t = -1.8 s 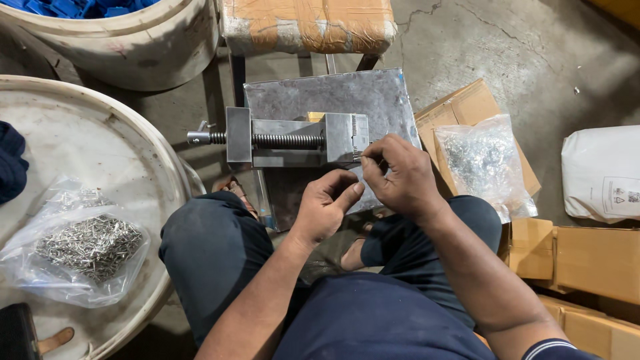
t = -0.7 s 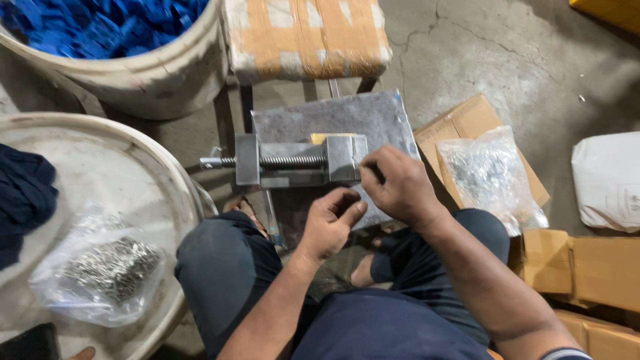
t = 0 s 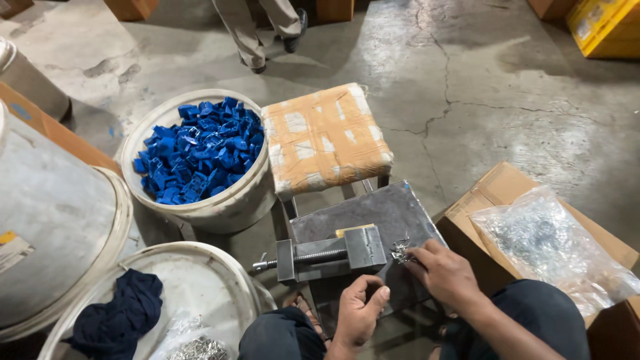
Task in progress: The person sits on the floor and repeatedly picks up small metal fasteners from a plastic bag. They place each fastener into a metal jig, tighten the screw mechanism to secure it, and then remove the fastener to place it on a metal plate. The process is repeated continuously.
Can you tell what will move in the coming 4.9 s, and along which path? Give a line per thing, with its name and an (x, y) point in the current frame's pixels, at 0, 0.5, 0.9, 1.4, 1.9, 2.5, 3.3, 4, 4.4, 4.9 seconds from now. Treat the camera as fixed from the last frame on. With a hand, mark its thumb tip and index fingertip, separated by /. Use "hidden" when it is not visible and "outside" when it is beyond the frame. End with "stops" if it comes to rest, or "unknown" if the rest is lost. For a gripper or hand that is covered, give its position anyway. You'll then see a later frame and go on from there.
small metal pin: hidden hidden hidden hidden hidden (386, 264) (383, 265) (364, 238) hidden hidden
left hand: (386, 290)/(386, 289) (383, 290)/(383, 287) (386, 291)/(384, 291) (385, 290)/(383, 290) (384, 272)/(383, 265) (381, 267)/(386, 269) (377, 266)/(382, 271) (368, 260)/(371, 264) stops
right hand: (406, 264)/(408, 249) (409, 257)/(413, 254) (406, 262)/(410, 257) (405, 263)/(407, 258) (395, 256)/(395, 252) (390, 266)/(390, 252) (388, 266)/(390, 261) (371, 240)/(369, 235) (388, 247)/(384, 237) (395, 278)/(383, 262)

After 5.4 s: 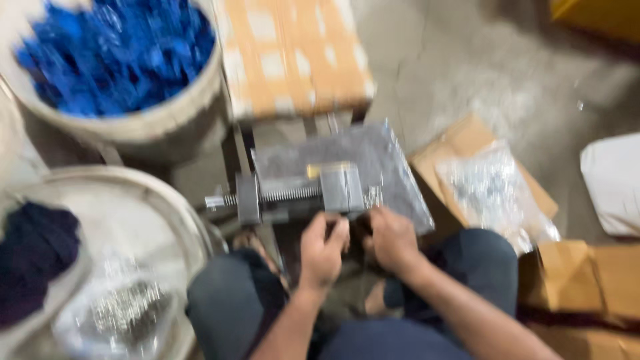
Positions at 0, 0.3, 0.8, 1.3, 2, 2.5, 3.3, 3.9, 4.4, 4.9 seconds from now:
small metal pin: hidden (363, 225) (360, 232) (356, 193) (347, 193) (347, 194) hidden hidden hidden hidden
small metal pin: hidden hidden hidden hidden hidden hidden hidden hidden (388, 214) (364, 225)
left hand: (344, 221)/(345, 224) (361, 236)/(363, 227) (360, 235)/(357, 242) (363, 230)/(362, 228) (364, 233)/(361, 227) (364, 234)/(361, 228) (362, 232)/(358, 227) (367, 234)/(362, 232) (368, 234)/(363, 229) (364, 235)/(360, 216)
right hand: (366, 234)/(367, 217) (370, 225)/(369, 230) (366, 233)/(362, 228) (362, 196)/(366, 189) (353, 197)/(355, 191) (353, 197)/(355, 192) (372, 192)/(371, 186) (394, 212)/(396, 206) (394, 213)/(394, 212) (373, 218)/(371, 222)

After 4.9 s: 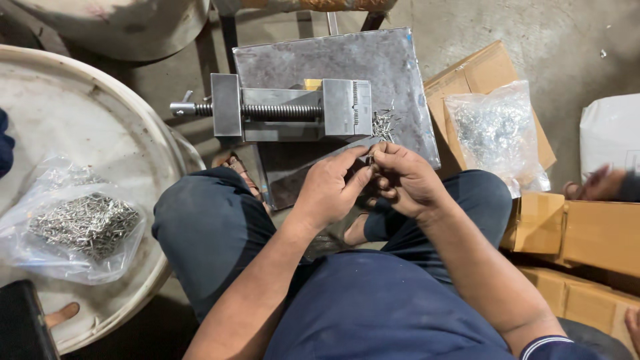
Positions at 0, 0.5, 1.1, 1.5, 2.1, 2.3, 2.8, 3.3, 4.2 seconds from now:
small metal pin: (370, 160) (364, 160) (365, 131) (371, 131) hidden hidden hidden hidden hidden
small metal pin: hidden hidden hidden hidden (363, 168) (364, 170) (372, 141) (363, 126) (362, 127)
left hand: (370, 172)/(368, 149) (364, 166)/(364, 161) (363, 167)/(365, 171) (363, 163)/(367, 168) (362, 175)/(365, 177) (365, 179)/(370, 180) (361, 170)/(365, 169) (367, 174)/(366, 164) (365, 174)/(365, 146)
right hand: (381, 153)/(377, 158) (372, 164)/(372, 158) (373, 136)/(376, 128) (378, 138)/(382, 129) (385, 157)/(381, 145) (375, 176)/(367, 167) (377, 147)/(379, 141) (368, 131)/(371, 125) (370, 133)/(371, 124)

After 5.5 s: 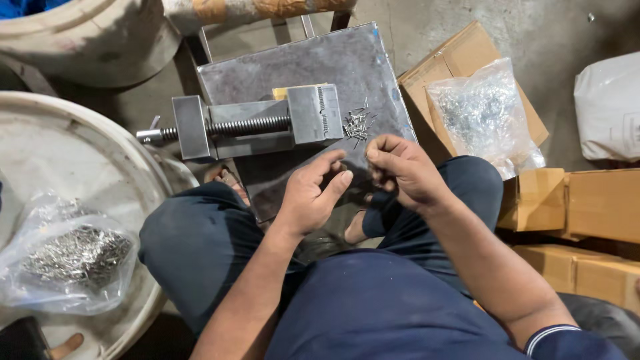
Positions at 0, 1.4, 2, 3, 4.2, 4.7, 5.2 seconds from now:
small metal pin: hidden hidden hidden hidden (357, 145) (362, 152) (362, 164)
left hand: (348, 178)/(345, 157) (336, 174)/(336, 150) (341, 177)/(337, 162) (350, 191)/(349, 181) (347, 184)/(344, 162) (339, 265)/(343, 240) outside/(280, 355)
right hand: (372, 153)/(369, 156) (332, 140)/(330, 129) (372, 152)/(372, 142) (356, 171)/(363, 166) (364, 148)/(363, 138) (370, 149)/(366, 146) (368, 161)/(365, 157)

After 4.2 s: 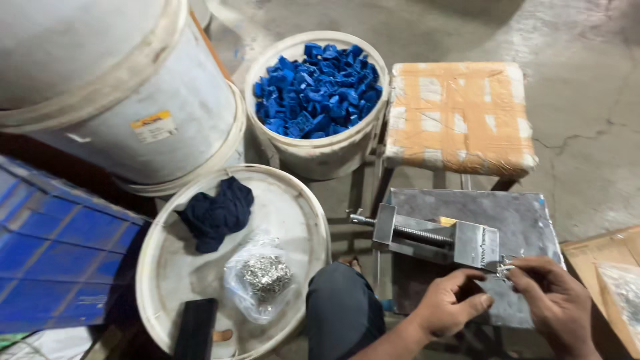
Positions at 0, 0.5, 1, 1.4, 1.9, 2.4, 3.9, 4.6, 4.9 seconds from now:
small metal pin: (506, 267) (509, 280) (507, 293) (502, 287) (505, 262) (490, 249) hidden hidden hidden
left hand: (491, 300)/(490, 279) outside/(480, 351) outside (360, 345)/(363, 320) (377, 309)/(376, 294) (379, 315)/(381, 301) (451, 279)/(452, 268) (456, 293)/(456, 278) (454, 295)/(452, 275)
right hand: (513, 272)/(513, 262) (519, 279)/(515, 275) (515, 292)/(511, 286) (513, 293)/(509, 287) (509, 263)/(511, 260) (496, 254)/(500, 249) (477, 297)/(472, 280) (470, 296)/(467, 276) (472, 287)/(470, 273)

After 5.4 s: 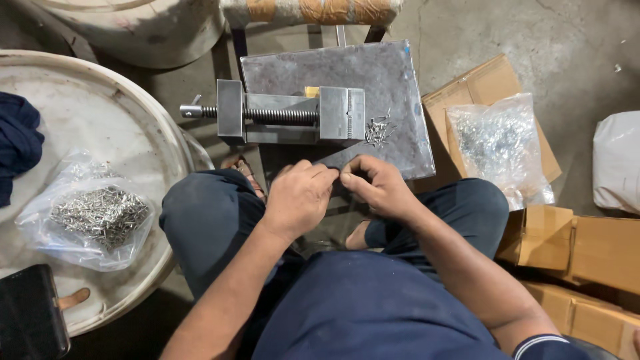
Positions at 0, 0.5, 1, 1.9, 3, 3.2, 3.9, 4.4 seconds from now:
steel screw vise: (288, 114) (288, 114) (288, 114) (300, 135) (284, 121) (283, 120) (276, 107) (283, 119)
left hand: (331, 187)/(333, 180) (336, 186)/(334, 178) (191, 108)/(202, 117) (212, 111)/(215, 111) (197, 77)/(198, 101) (208, 77)/(200, 106) (206, 89)/(203, 108) (186, 61)/(174, 78)
right hand: (344, 181)/(346, 178) (351, 180)/(354, 172) (388, 156)/(393, 150) (353, 180)/(385, 109) (338, 167)/(355, 77) (304, 132)/(309, 60) (289, 135)/(299, 69) (291, 83)/(298, 99)

